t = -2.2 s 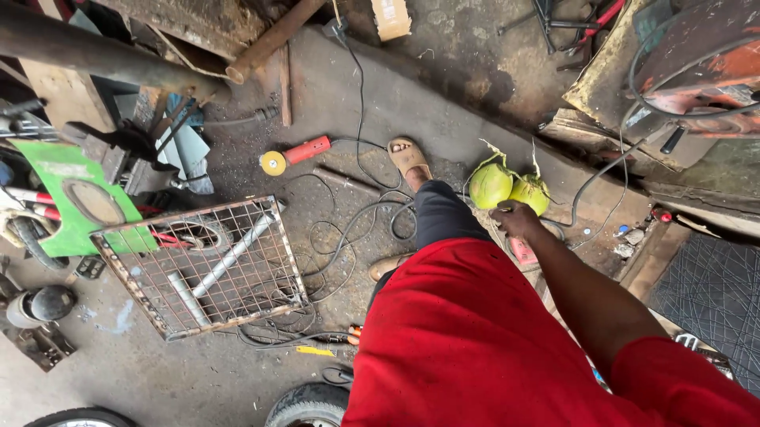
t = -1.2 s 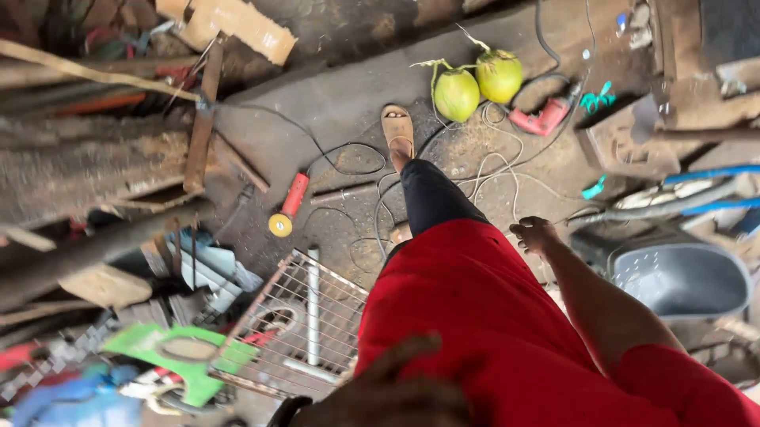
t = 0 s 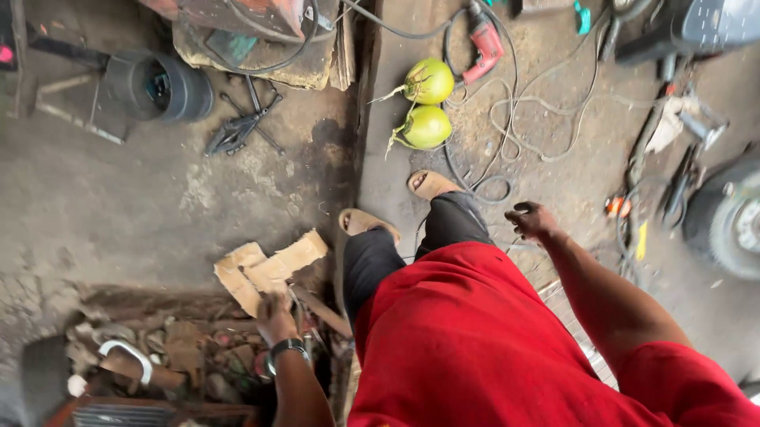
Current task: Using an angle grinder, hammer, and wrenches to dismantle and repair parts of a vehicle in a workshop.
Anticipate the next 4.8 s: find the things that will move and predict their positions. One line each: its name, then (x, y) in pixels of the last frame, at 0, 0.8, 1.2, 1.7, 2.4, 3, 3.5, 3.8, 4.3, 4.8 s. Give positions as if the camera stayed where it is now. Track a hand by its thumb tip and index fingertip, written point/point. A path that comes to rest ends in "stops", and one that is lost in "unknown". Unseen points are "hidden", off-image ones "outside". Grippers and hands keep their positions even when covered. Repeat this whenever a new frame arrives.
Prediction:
left hand: (277, 292)/(271, 293) (280, 235)/(275, 233) (321, 255)/(313, 256) (300, 331)/(311, 321) (294, 297)/(306, 287) (268, 235)/(272, 230) (72, 80)/(69, 70) (16, 44)/(11, 33) (25, 35)/(16, 17) (16, 28)/(5, 11)
right hand: (507, 214)/(515, 207) (475, 280)/(483, 279) (480, 254)/(485, 251) (441, 287)/(438, 272) (419, 249)/(418, 242) (402, 222)/(404, 230) (371, 248)/(382, 229) (354, 224)/(346, 233) (325, 243)/(334, 241) (297, 254)/(298, 255)

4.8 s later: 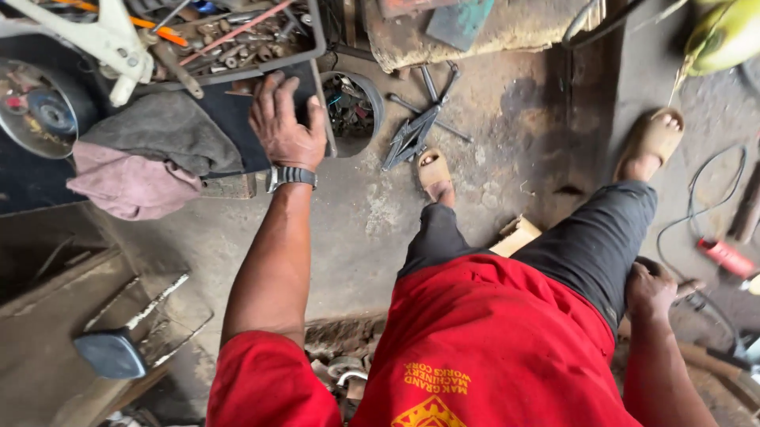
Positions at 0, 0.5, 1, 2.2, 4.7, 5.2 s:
left hand: (313, 100)/(297, 81) (314, 90)/(297, 73) (314, 85)/(300, 69) (329, 81)/(321, 67) (452, 360)/(461, 342) unknown
right hand: (634, 270)/(620, 267) (559, 275)/(558, 274) (518, 297)/(519, 297) (333, 328)/(337, 320) (541, 315)/(540, 306) (524, 325)/(519, 319)

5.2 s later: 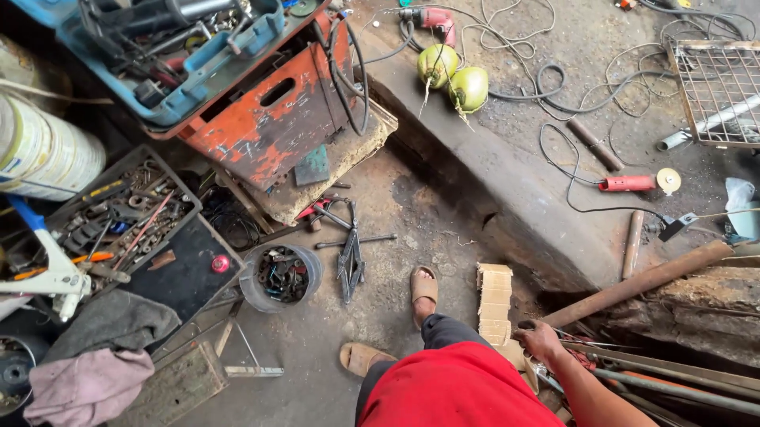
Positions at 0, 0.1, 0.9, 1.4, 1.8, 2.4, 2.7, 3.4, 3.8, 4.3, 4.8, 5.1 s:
wooden-handled hammer: hidden hidden hidden hidden hidden hidden hidden (285, 211) (288, 216) (330, 203) (345, 232) (348, 256)
right hand: (518, 333)/(512, 332) (522, 339)/(507, 339) (474, 341)/(470, 326) (470, 404)/(462, 406) (401, 359)/(402, 345) (346, 314)/(343, 305) (343, 300)/(338, 289) (296, 221)/(294, 222) (294, 224)/(286, 225) (335, 200)/(332, 200) (361, 250)/(369, 243) (373, 271)/(377, 268)

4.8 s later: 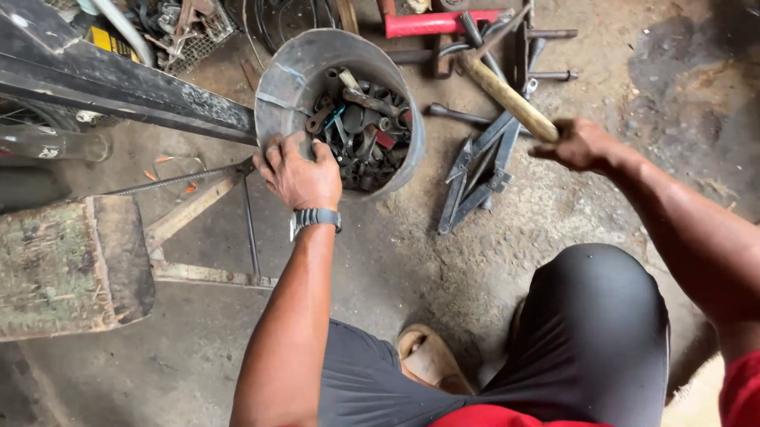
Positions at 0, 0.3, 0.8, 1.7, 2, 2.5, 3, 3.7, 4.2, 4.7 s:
wooden-handled hammer: (508, 97) (530, 143) outside outside hidden hidden hidden hidden hidden hidden
left hand: (317, 146)/(300, 137) (345, 164)/(304, 145) outside unknown
right hand: (529, 151)/(546, 145) (590, 208)/(592, 206) unknown

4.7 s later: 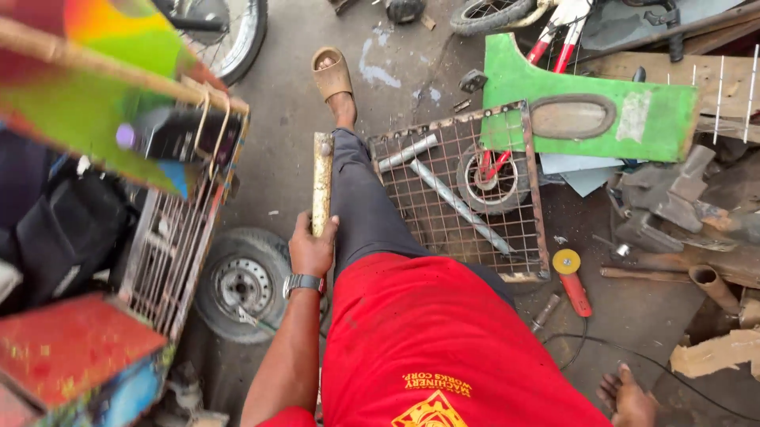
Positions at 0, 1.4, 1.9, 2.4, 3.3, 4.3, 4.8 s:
wooden-handled hammer: (321, 189) hidden outside outside (293, 80) (498, 126) (448, 328)
right hand: (622, 363)/(615, 380) outside outside outside outside outside outside

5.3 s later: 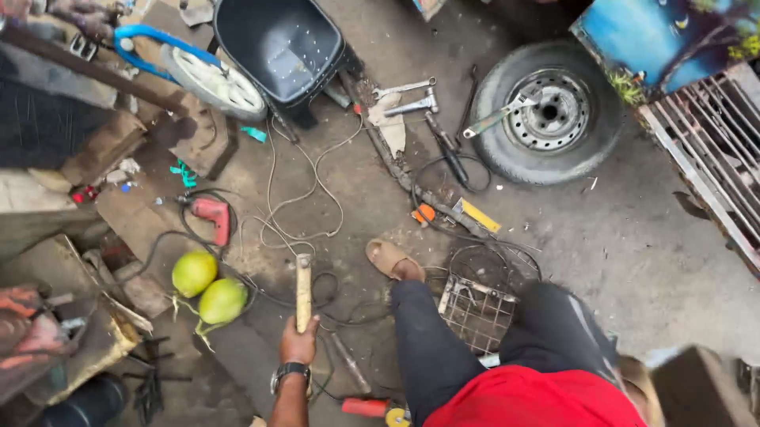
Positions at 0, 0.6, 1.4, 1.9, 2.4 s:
wooden-handled hammer: (303, 295) (272, 209) (269, 5) outside (422, 57)
thick wooden block: (696, 390) (475, 184) (428, 183) (447, 126) (478, 58)
left hand: (322, 313)/(314, 318) (261, 230)/(254, 225) (216, 12)/outside outside (403, 61)/(405, 49)
right hand: (474, 282)/(473, 285) (475, 194)/(500, 212) (412, 199)/(425, 227) (418, 136)/(416, 167) (448, 72)/(452, 94)

